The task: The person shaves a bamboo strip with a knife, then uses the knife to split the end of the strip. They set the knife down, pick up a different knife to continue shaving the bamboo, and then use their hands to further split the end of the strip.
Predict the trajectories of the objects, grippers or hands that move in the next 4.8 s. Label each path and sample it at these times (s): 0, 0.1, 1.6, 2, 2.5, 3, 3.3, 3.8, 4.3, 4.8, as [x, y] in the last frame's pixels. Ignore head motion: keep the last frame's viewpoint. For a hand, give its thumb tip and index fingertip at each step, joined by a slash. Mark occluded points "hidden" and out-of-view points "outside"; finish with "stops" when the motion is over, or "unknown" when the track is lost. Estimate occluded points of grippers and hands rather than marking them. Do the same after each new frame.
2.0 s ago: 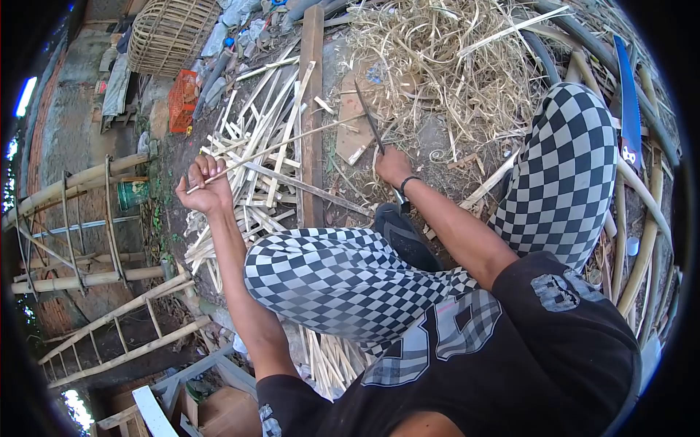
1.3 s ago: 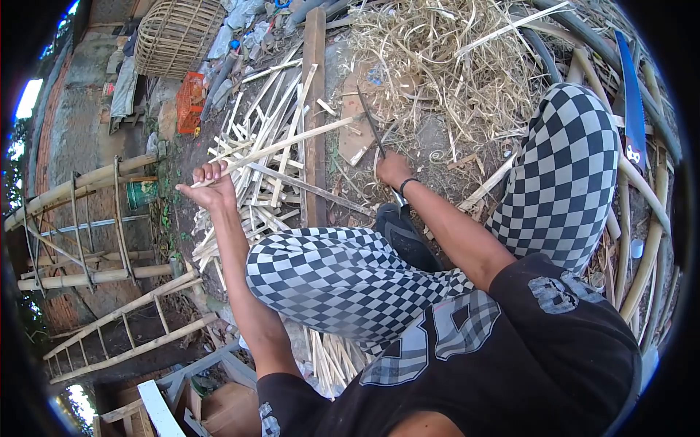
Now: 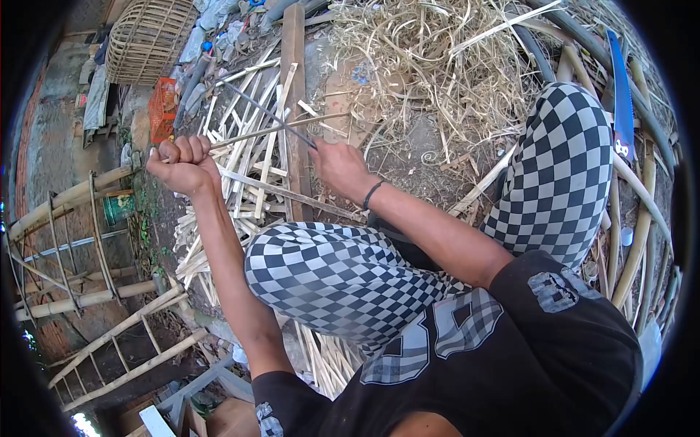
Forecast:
machete knife: [297, 133] [297, 130] [284, 136] [334, 125] [349, 126] [342, 119] [301, 126] [360, 131] [361, 158] [361, 158]
thin shaved bamboo strip: [260, 132] [260, 135] [258, 143] [256, 141] [255, 138] [253, 138] [245, 141] [203, 146] [80, 131] [92, 121]
left hand: [153, 144]/[173, 160] [154, 150]/[174, 164] [163, 162]/[184, 175] [157, 157]/[180, 170] [142, 162]/[175, 167] [144, 159]/[175, 166] [134, 165]/[165, 170] [95, 186]/[123, 180] [55, 261]/[61, 243] [46, 234]/[41, 214]
right hand: [312, 146]/[319, 147] [314, 143]/[320, 144] [314, 150]/[316, 146] [346, 131]/[347, 131] [357, 138]/[361, 137] [348, 131]/[349, 129] [325, 143]/[328, 139] [370, 144]/[380, 129] outside outside

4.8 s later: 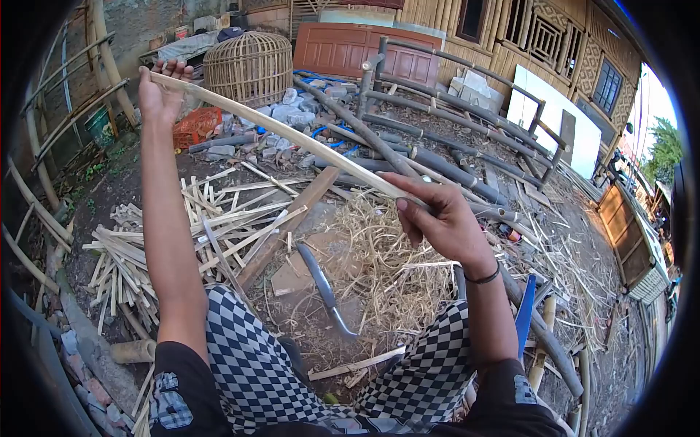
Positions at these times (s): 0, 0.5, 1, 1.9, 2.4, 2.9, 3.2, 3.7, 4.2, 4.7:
thin shaved bamboo strip: [293, 134] [266, 161] [266, 162] [270, 167] [272, 166] [269, 163] [275, 161] [288, 152] [320, 153] [340, 147]
left hand: [142, 67]/[164, 60] [140, 70]/[154, 74] [143, 72]/[152, 76] [157, 66]/[166, 72] [154, 66]/[162, 69] [158, 68]/[166, 70] [184, 58]/[185, 65] [186, 46]/[198, 41] [290, 44]/[286, 25] [337, 129]/[332, 99]
right hand: [403, 197]/[386, 173] [362, 239]/[326, 193] [357, 240]/[327, 200] [346, 241]/[320, 195] [334, 248]/[320, 195] [335, 243]/[322, 198] [333, 238]/[319, 193] [341, 223]/[335, 215] [343, 198]/[336, 205] [357, 192]/[346, 187]

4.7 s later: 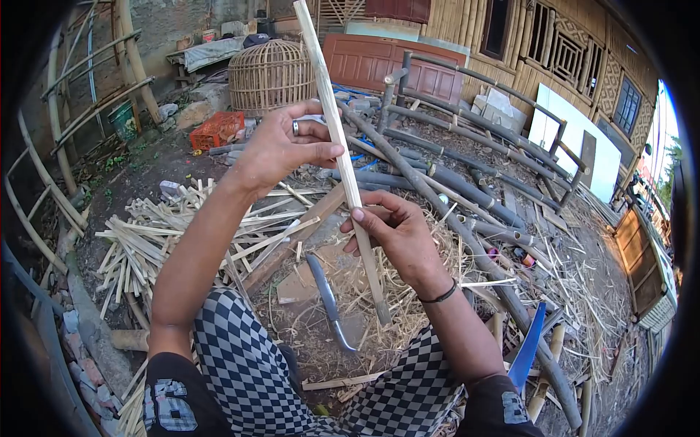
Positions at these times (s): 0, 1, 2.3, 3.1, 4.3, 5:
thin shaved bamboo strip: [343, 162] [326, 157] [315, 146] [154, 360] hidden hidden
greyish bamboo strip: [217, 253] [217, 253] [217, 253] [217, 253] [224, 269] [185, 238]
left hand: [340, 144]/[338, 113] [319, 143]/[332, 136] [321, 154]/[321, 130] [148, 370]/[142, 359] [230, 279]/[225, 277] [167, 289]/[154, 293]
right hand: [357, 208]/[349, 203] [345, 215]/[340, 211] [352, 216]/[354, 199] [301, 220]/[306, 212] [302, 241]/[305, 231] [296, 258]/[294, 246]

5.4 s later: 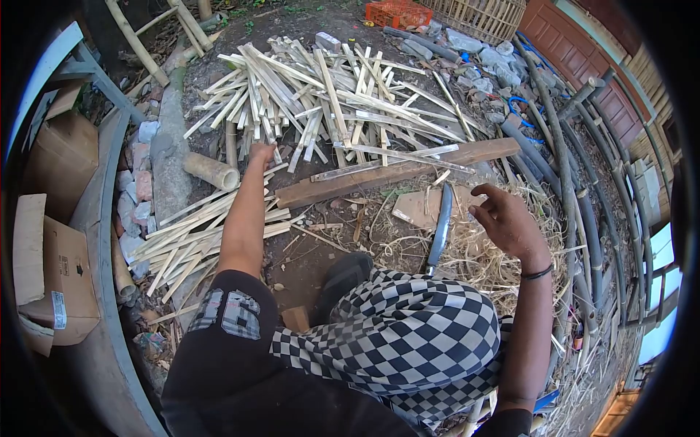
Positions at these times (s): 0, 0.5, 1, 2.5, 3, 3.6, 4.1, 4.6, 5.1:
thick pale bamboo strip: [254, 103] [252, 97] [252, 110] [560, 91] [560, 108] [550, 118] [554, 127] [483, 162] [493, 151]
left hand: [277, 138]/[273, 145] [261, 117]/[246, 113] [272, 147]/[267, 146] [498, 153]/[490, 106] outside outside [608, 50]/[603, 37] [513, 127]/[513, 108] [514, 126]/[521, 91]
right hand: [475, 207]/[478, 192] [479, 215]/[483, 202] [474, 215]/[478, 200] [515, 166]/[507, 163] [511, 184]/[497, 172] [499, 223]/[481, 205] [486, 231]/[497, 221] [436, 269]/[453, 262] [421, 272]/[442, 264]

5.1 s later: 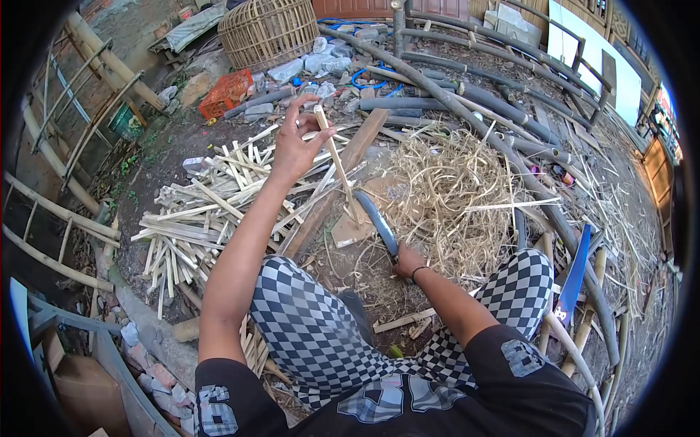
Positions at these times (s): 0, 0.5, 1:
machete knife: [385, 233] [398, 221] [438, 105]
thick pale bamboo strip: [336, 158] [352, 160] [364, 157]
left hand: [335, 128]/[319, 99] [350, 131]/[340, 97] [367, 131]/[364, 113]
right hand: [394, 265]/[404, 245] [392, 218]/[389, 228] [416, 140]/[406, 132]

